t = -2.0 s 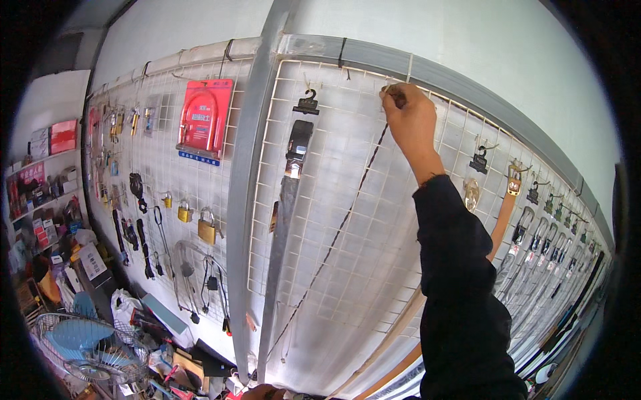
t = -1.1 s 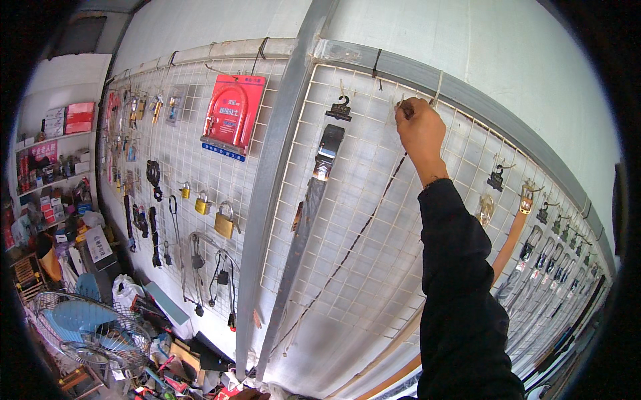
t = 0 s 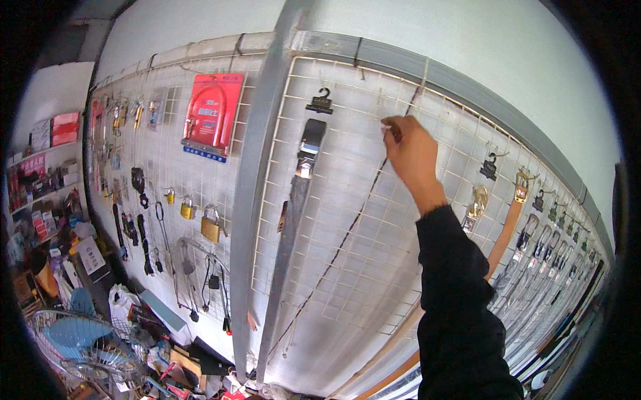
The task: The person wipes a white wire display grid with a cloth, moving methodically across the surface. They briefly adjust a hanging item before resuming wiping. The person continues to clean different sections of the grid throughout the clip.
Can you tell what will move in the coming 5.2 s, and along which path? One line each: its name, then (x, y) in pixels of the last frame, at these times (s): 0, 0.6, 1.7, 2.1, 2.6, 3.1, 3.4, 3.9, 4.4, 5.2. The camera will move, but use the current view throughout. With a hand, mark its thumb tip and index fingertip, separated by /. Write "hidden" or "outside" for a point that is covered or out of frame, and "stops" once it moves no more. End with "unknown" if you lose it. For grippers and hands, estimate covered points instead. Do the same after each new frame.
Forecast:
tan belt with oval gold buckle: (409, 322) (409, 322) (409, 322) (409, 322) (429, 278) (438, 288) (416, 296) (351, 252) (334, 250) (335, 252)
left hand: outside/(270, 398) outside outside outside outside outside outside outside outside outside
right hand: (386, 131)/(387, 123) (471, 197)/(472, 191) (396, 131)/(399, 116) (492, 189)/(496, 185) (478, 188)/(479, 197) (504, 189)/(494, 191) (478, 197)/(468, 204) (392, 129)/(388, 145) (379, 129)/(380, 140) (484, 166)/(488, 164)

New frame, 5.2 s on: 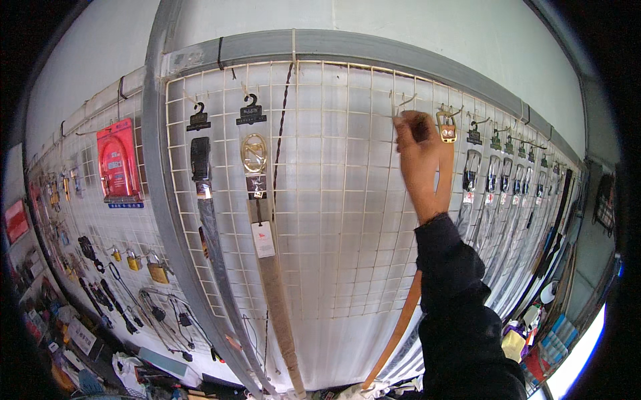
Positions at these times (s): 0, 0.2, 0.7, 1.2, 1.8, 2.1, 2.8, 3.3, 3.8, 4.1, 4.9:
gray cleaning cloth: hidden hidden hidden hidden hidden (337, 337) (381, 113) (373, 116) (380, 122) (391, 127) (375, 134)
small wire display hook: (403, 104) (401, 108) (400, 94) (324, 89) (318, 100) stops
left hand: outside outside outside outside (273, 382)/(277, 385) (327, 322)/(317, 308) (374, 175)/(375, 146) (372, 179)/(374, 144) (373, 183)/(377, 146) (375, 183)/(379, 141) (369, 185)/(366, 163)
right hand: (393, 119)/(397, 115) (402, 110)/(408, 102) (401, 87)/(402, 87) (325, 85)/(327, 87) (305, 303)/(301, 287) (326, 355)/(332, 332) (374, 82)/(371, 60) (368, 79)/(375, 63) (378, 82)/(377, 62) (388, 89)/(384, 74) (374, 86)/(383, 79)

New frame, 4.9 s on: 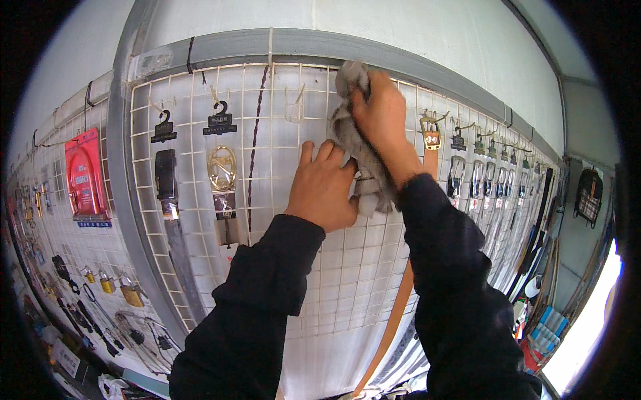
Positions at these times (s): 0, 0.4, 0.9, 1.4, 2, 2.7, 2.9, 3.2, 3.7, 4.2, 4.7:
gray cleaning cloth: (356, 142) (359, 165) (355, 142) (336, 138) (348, 145) (370, 150) (387, 154) (370, 149) (404, 163) (378, 149) (383, 164)
right hand: (355, 91)/(365, 84) (350, 114)/(357, 101) (348, 95)/(358, 79) (320, 85)/(331, 70) (339, 96)/(343, 89) (372, 105)/(373, 89) (386, 101)/(392, 96) (380, 84)/(384, 90) (400, 112)/(404, 108) (403, 92)/(395, 92) (387, 121)/(394, 128)

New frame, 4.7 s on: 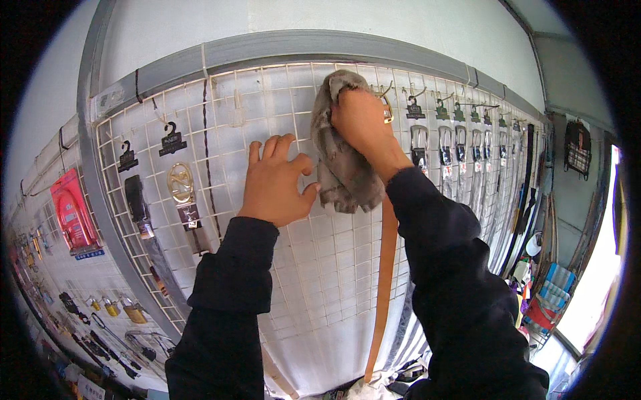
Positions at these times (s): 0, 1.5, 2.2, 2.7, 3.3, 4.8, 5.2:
gray cleaning cloth: (340, 148) (333, 134) (327, 143) (359, 134) (362, 132) (345, 140) (372, 146)
right hand: (336, 105)/(347, 110) (320, 85)/(324, 82) (306, 89)/(307, 86) (346, 76)/(356, 76) (345, 79)/(355, 80) (335, 74)/(348, 85) (364, 103)/(370, 103)

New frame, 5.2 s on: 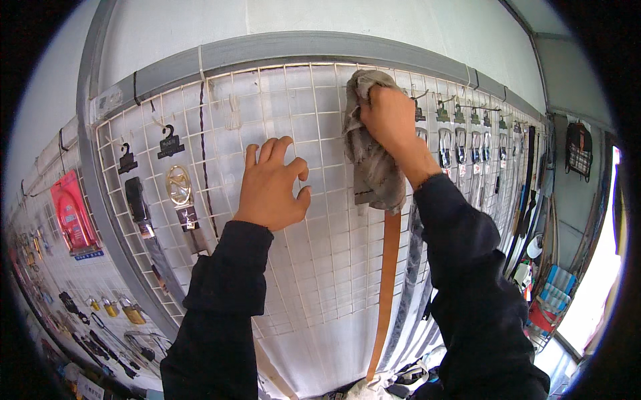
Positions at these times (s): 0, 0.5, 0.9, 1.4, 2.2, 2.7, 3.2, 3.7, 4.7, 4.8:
gray cleaning cloth: (371, 148) (337, 145) (332, 150) (338, 162) (354, 140) (353, 151) (350, 187) (354, 183) (333, 192) (327, 189)
left hand: (303, 188)/(299, 179) (301, 190)/(300, 176) (303, 188)/(297, 179) (303, 189)/(298, 179) (303, 186)/(301, 176) (302, 185)/(301, 175) (301, 186)/(300, 176) (301, 184)/(300, 176) (286, 181)/(296, 157) (281, 178)/(291, 151)
right hand: (363, 105)/(369, 105) (344, 88)/(346, 86) (321, 82)/(330, 83) (311, 103)/(332, 105) (334, 74)/(354, 77) (332, 90)/(352, 94) (343, 130)/(359, 135) (338, 124)/(359, 128) (309, 129)/(333, 136) (293, 121)/(318, 126)

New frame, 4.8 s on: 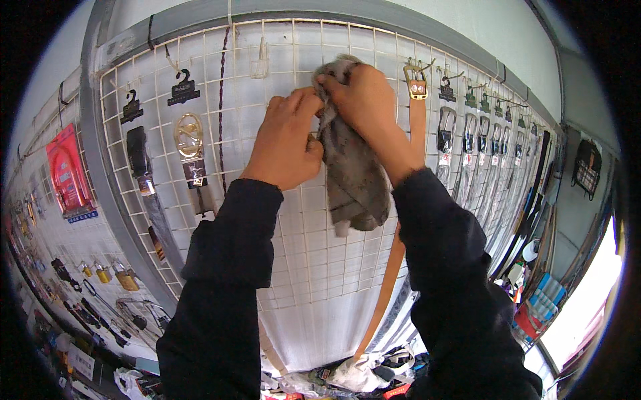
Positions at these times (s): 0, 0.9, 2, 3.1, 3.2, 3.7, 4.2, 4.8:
gray cleaning cloth: (351, 155) (358, 184) (372, 180) (397, 170) (392, 171) (387, 203) (392, 200) (375, 193)
left hand: (305, 137)/(319, 109) (298, 137)/(316, 114) (302, 138)/(320, 120) (306, 138)/(322, 125) stops
right hand: (322, 79)/(347, 89) (345, 126)/(364, 135) (367, 126)/(385, 134) (386, 112)/(401, 119) (385, 109)/(401, 116) (386, 142)/(401, 151) (383, 153)/(401, 166) (366, 135)/(381, 144)

